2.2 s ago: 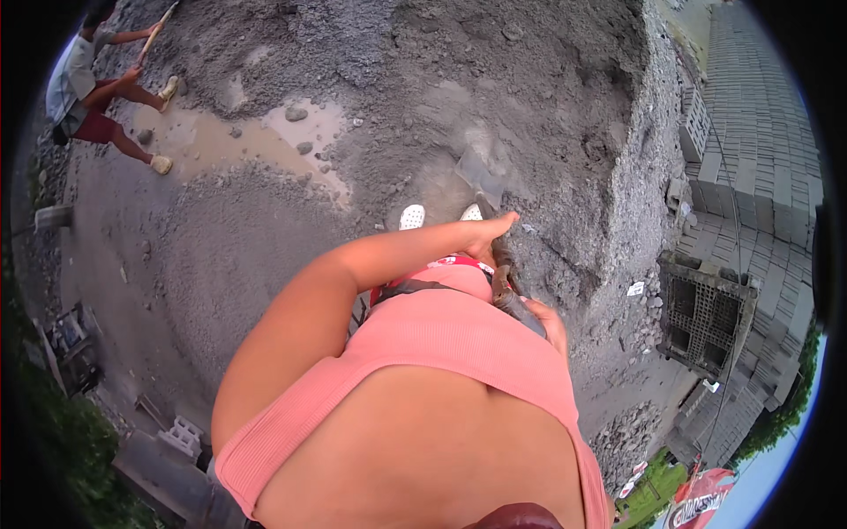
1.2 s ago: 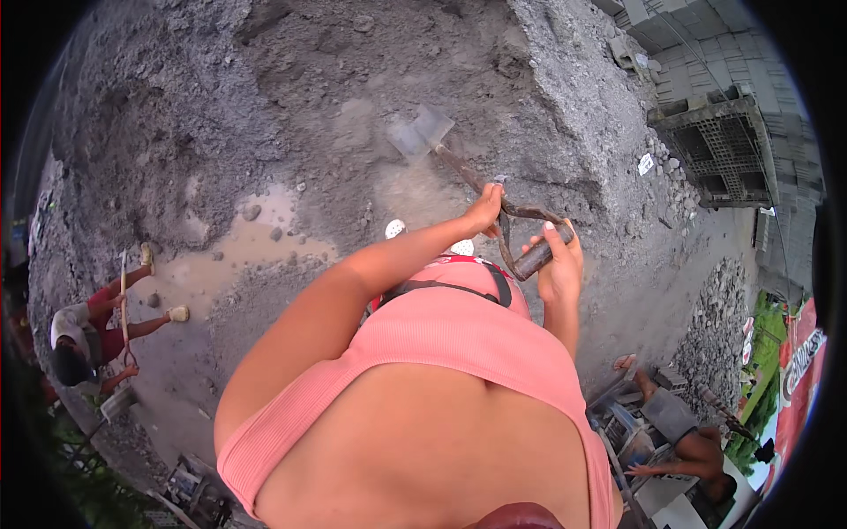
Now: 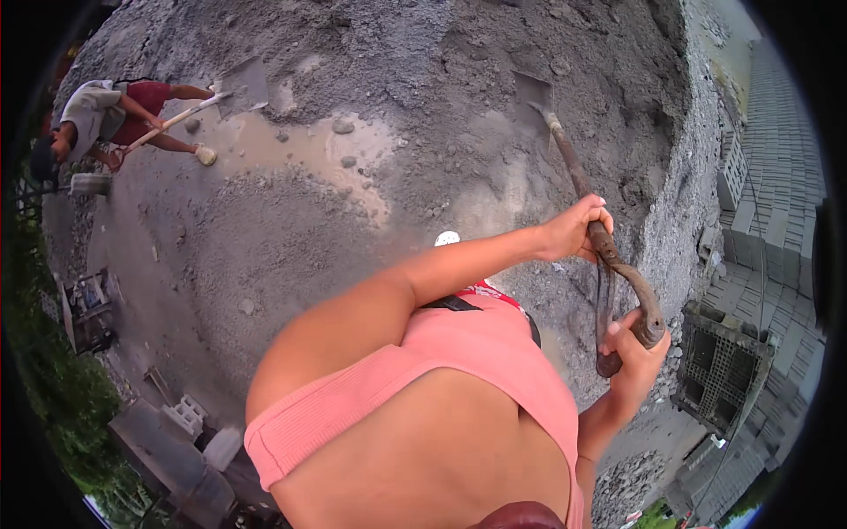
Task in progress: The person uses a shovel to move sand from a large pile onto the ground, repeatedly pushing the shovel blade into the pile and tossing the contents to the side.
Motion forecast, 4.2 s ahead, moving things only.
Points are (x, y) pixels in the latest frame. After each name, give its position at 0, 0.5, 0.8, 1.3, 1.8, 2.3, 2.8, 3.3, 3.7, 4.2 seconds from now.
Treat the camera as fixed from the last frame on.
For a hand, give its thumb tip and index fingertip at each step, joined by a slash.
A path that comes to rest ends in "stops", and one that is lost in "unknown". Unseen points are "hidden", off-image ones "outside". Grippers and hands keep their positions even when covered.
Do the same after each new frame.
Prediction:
metal shovel with D-shaped handle: (577, 179) outside outside outside outside (546, 8) outside (549, 1) outside outside
left hand: (604, 203)/(610, 233) (711, 51)/(733, 96) outside outside (450, 245)/(462, 255) (513, 183)/(517, 184) (514, 332)/(523, 327) (501, 246)/(506, 244) (500, 229)/(507, 232) (484, 189)/(490, 193)
right hand: (618, 331)/(627, 334) (802, 295)/(810, 289) outside outside outside (620, 70)/(615, 58) (629, 21)/(621, 11) (593, 32)/(579, 24) (623, 37)/(619, 33) (622, 23)/(620, 19)

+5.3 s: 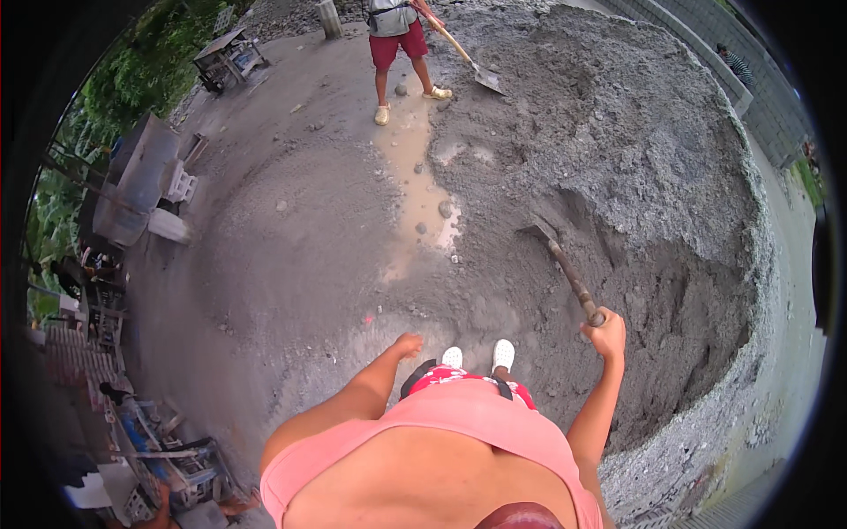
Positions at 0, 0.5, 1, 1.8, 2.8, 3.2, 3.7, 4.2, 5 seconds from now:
metal shovel with D-shaped handle: (568, 271) (564, 312) (613, 320) (600, 318) (605, 275) (607, 279) (599, 283) (578, 304) (586, 301)
left hand: (423, 337)/(422, 344) (416, 350)/(417, 357) (437, 350)/(438, 356) (600, 339)/(591, 340) (608, 292)/(601, 294) (613, 296)/(605, 299) (604, 327)/(600, 327) (376, 342)/(367, 351) (419, 347)/(414, 350)
right hand: (587, 329)/(595, 323) (548, 390)/(557, 390) (633, 365)/(632, 368) (609, 338)/(601, 337) (608, 289)/(604, 293) (609, 297)/(607, 297) (606, 334)/(604, 335) (598, 383)/(595, 384) (607, 362)/(602, 364)

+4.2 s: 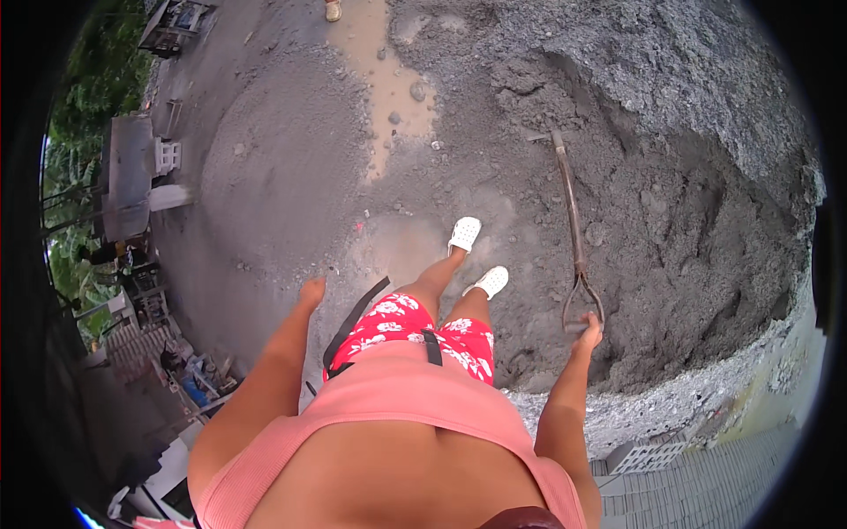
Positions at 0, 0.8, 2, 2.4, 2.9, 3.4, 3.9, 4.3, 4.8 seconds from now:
metal shovel with D-shaped handle: (570, 205) (575, 207) (557, 211) (530, 212) (531, 215) (525, 249) (509, 257) (502, 275) (330, 192)
left hand: (328, 276)/(326, 284) (367, 277)/(368, 277) (369, 285)/(372, 298) (370, 288)/(372, 298) (391, 272)/(388, 272) (463, 239)/(454, 244) (514, 246)/(514, 266) (491, 275)/(508, 295) (315, 156)/(314, 158)
right hand: (593, 314)/(590, 314) (602, 291)/(596, 292) (588, 270)/(581, 274) (557, 250)/(552, 256) (534, 265)/(531, 267) (516, 345)/(511, 348) (478, 391)/(475, 396) (479, 439)/(479, 442) (426, 304)/(433, 302)

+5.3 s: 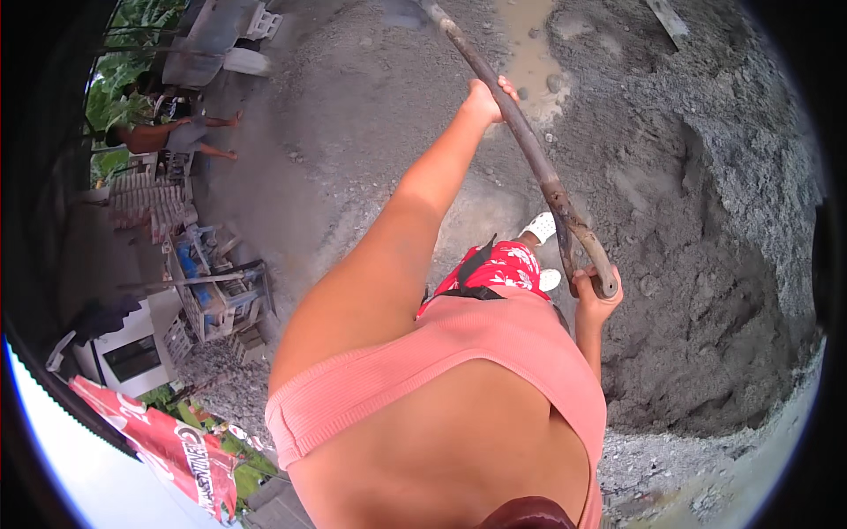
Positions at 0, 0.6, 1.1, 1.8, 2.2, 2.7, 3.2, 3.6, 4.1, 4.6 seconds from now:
metal shovel with D-shaped handle: (510, 112) (623, 360) (660, 378) (693, 382) (662, 348) (562, 215) (518, 95) (612, 333) (623, 444) (705, 374)
left hand: (482, 79)/(498, 81) (613, 345)/(601, 375) (647, 390)/(624, 401) (724, 344)/(712, 355) (680, 336)/(669, 339) (550, 167)/(547, 183) (477, 30)/(489, 41) (615, 337)/(607, 342) (613, 461)/(605, 460) (729, 345)/(720, 348)
right hand: (583, 274)/(591, 273) (486, 490)/(489, 494) (482, 493)/(484, 494) (597, 466)/(591, 469) (551, 435)/(549, 436) (581, 362)/(584, 363) (594, 265)/(603, 264) (524, 483)/(522, 485) (470, 524)/(465, 523) (619, 474)/(616, 476)

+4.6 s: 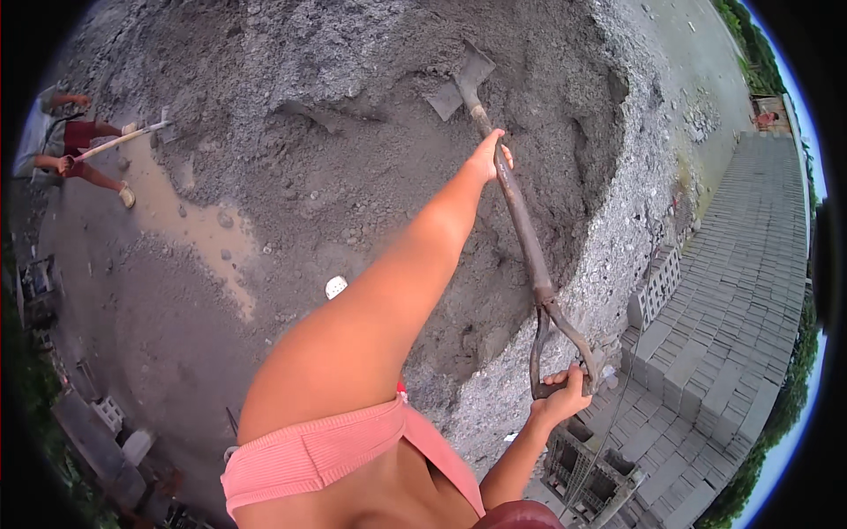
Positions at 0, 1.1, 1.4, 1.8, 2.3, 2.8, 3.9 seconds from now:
metal shovel with D-shaped handle: (512, 196) (257, 355) (350, 308) (492, 342) (505, 222) (488, 238) (408, 297)
left hand: (505, 133)/(503, 147) (212, 328)/(223, 337) (326, 269)/(332, 281) (510, 346)/(504, 354) (516, 207)/(513, 223) (485, 195)/(481, 209) (415, 278)/(411, 285)
right hand: (576, 367)/(575, 373) (429, 364)/(436, 358) (519, 380)/(522, 379) (518, 506)/(515, 507) (556, 404)/(549, 408) (554, 408)/(551, 407) (501, 463)/(499, 462)

